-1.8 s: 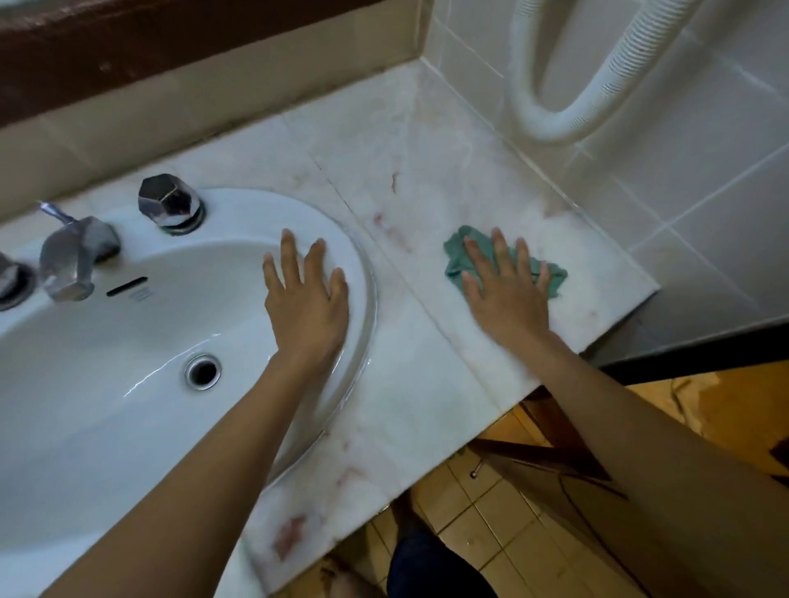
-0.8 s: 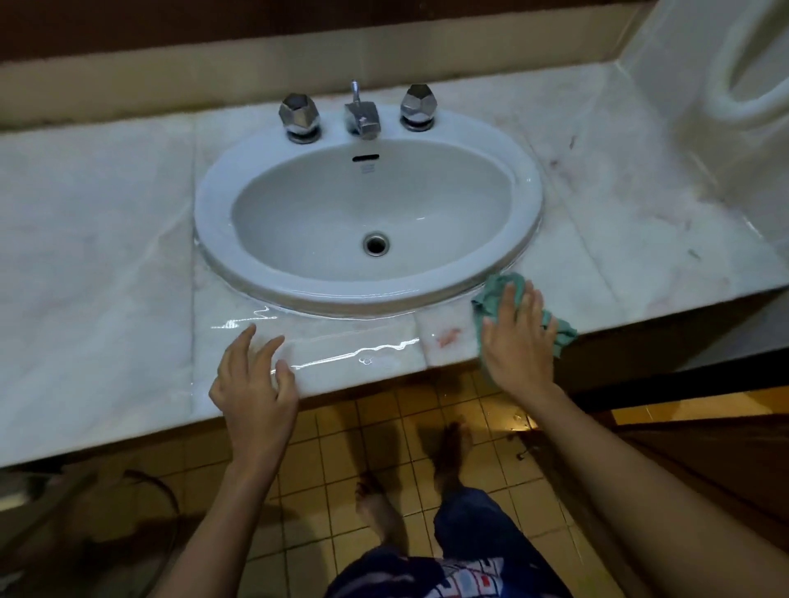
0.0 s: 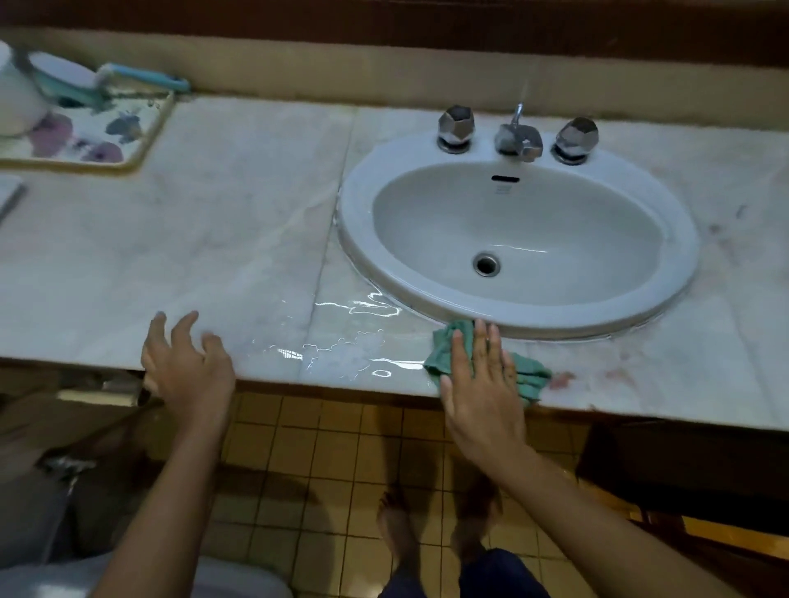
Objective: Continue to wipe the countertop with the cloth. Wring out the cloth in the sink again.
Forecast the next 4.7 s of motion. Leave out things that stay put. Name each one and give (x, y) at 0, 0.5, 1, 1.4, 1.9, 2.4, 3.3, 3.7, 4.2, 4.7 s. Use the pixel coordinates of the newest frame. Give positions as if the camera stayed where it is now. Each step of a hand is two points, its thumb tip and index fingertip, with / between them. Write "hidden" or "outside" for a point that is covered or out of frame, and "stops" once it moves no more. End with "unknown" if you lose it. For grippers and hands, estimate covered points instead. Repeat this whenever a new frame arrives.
green cleaning cloth: (478, 361) (402, 343) (338, 338) (285, 239) (289, 222) (265, 305) (292, 262) (298, 320) (466, 357) (599, 266)
left hand: (208, 337)/(196, 318) (179, 317)/(171, 298) (180, 313)/(170, 296) (182, 313)/(172, 298) (174, 315)/(172, 299) (154, 318)/(153, 301) (73, 308)/(62, 289) (175, 300)/(177, 282) (321, 314)/(340, 302) (522, 261)/(587, 191)
right hand: (447, 374)/(464, 330) (382, 364)/(383, 318) (320, 373)/(308, 329) (249, 254)/(261, 219) (259, 238)/(266, 202) (251, 345)/(229, 309) (263, 266)/(276, 232) (268, 340)/(276, 299) (471, 350)/(471, 313) (587, 225)/(563, 228)

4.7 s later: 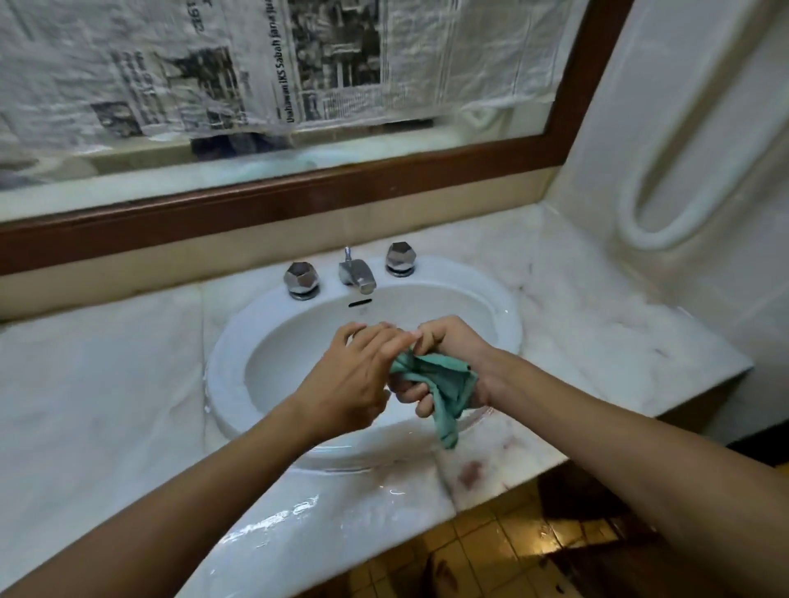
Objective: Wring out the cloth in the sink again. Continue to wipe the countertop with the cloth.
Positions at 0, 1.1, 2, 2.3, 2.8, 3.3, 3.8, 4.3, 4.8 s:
green cleaning cloth: (441, 385) (373, 338) (480, 389) (581, 357) (563, 326) (546, 283) (522, 260) (551, 297) (633, 322)
left hand: (388, 393)/(407, 329) (370, 364)/(368, 361) (431, 377)/(451, 359) (492, 359)/(495, 322) (508, 302)/(493, 287) stops
right hand: (416, 360)/(399, 371) (376, 345)/(376, 333) (464, 377)/(455, 386) (572, 326)/(559, 343) (548, 331)/(554, 332) (526, 295)/(522, 276) (507, 268)/(505, 251) (533, 299)/(539, 282) (606, 314)/(622, 302)

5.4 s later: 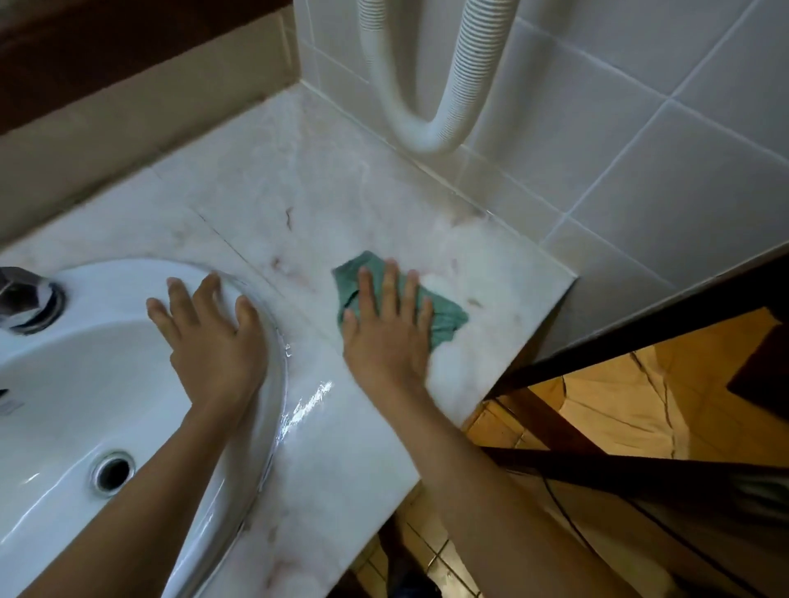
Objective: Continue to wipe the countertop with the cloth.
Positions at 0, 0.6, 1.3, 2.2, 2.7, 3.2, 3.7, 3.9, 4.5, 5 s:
green cleaning cloth: (392, 302) (438, 337) (310, 527) outside outside outside outside outside outside outside
left hand: (239, 300)/(210, 279) (233, 422)/(225, 388) outside outside outside outside outside outside unknown
right hand: (354, 309)/(374, 269) (394, 338)/(415, 294) (254, 556)/(277, 479) outside outside outside outside outside outside outside

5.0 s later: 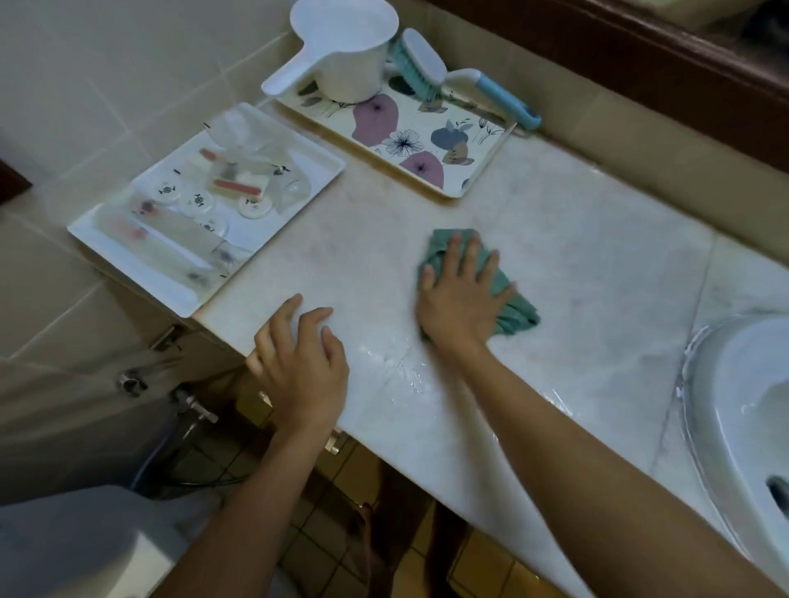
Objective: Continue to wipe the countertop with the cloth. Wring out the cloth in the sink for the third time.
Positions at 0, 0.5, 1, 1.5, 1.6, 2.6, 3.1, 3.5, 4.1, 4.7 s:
green cleaning cloth: (473, 279) (597, 472) outside outside outside outside outside outside outside outside
left hand: (324, 335)/(327, 316) (331, 336)/(329, 318) (773, 570)/outside outside outside outside outside outside outside outside
right hand: (429, 267)/(457, 237) (549, 470)/(562, 423) outside outside outside outside outside outside outside outside

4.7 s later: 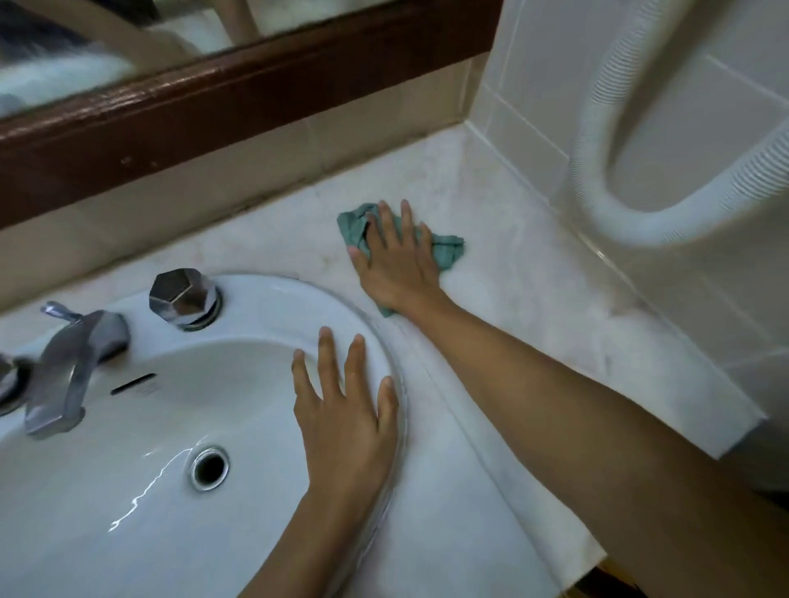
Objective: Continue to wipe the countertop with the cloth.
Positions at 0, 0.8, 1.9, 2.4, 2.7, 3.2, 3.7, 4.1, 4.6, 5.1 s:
green cleaning cloth: (394, 244) (503, 427) (477, 510) (493, 473) (510, 495) outside outside outside outside outside
left hand: (383, 379)/(355, 339) (389, 383)/(357, 340) (386, 391)/(369, 357) (303, 537)/(302, 497) (284, 552)/(277, 597) outside outside outside outside outside
right hand: (358, 248)/(375, 215) (456, 443)/(465, 393) (428, 546)/(431, 477) (442, 485)/(464, 430) (472, 518)/(474, 454) outside/(390, 551) outside outside outside outside

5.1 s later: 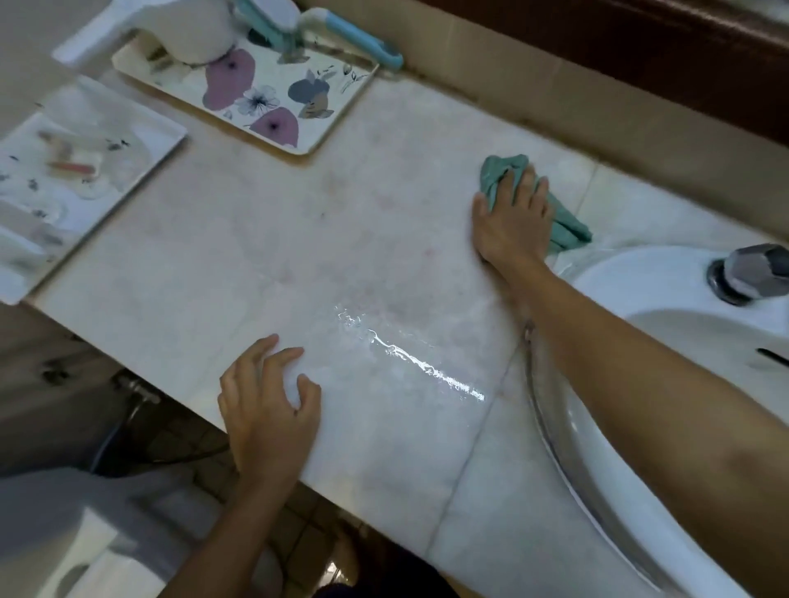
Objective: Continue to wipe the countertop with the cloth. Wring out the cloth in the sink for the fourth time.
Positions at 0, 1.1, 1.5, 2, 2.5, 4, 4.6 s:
green cleaning cloth: (530, 203) (407, 398) (372, 276) (406, 258) (306, 331) (489, 491) outside
left hand: (302, 380)/(297, 353) (284, 389)/(293, 363) (188, 405)/(187, 375) (111, 314)/(56, 324) (120, 310)/(66, 324) (334, 383)/(352, 370) (646, 532)/outside
right hand: (483, 198)/(512, 175) (380, 440)/(369, 389) (327, 281)/(352, 243) (364, 264)/(393, 232) (281, 372)/(279, 325) (447, 496)/(470, 448) outside/(737, 597)

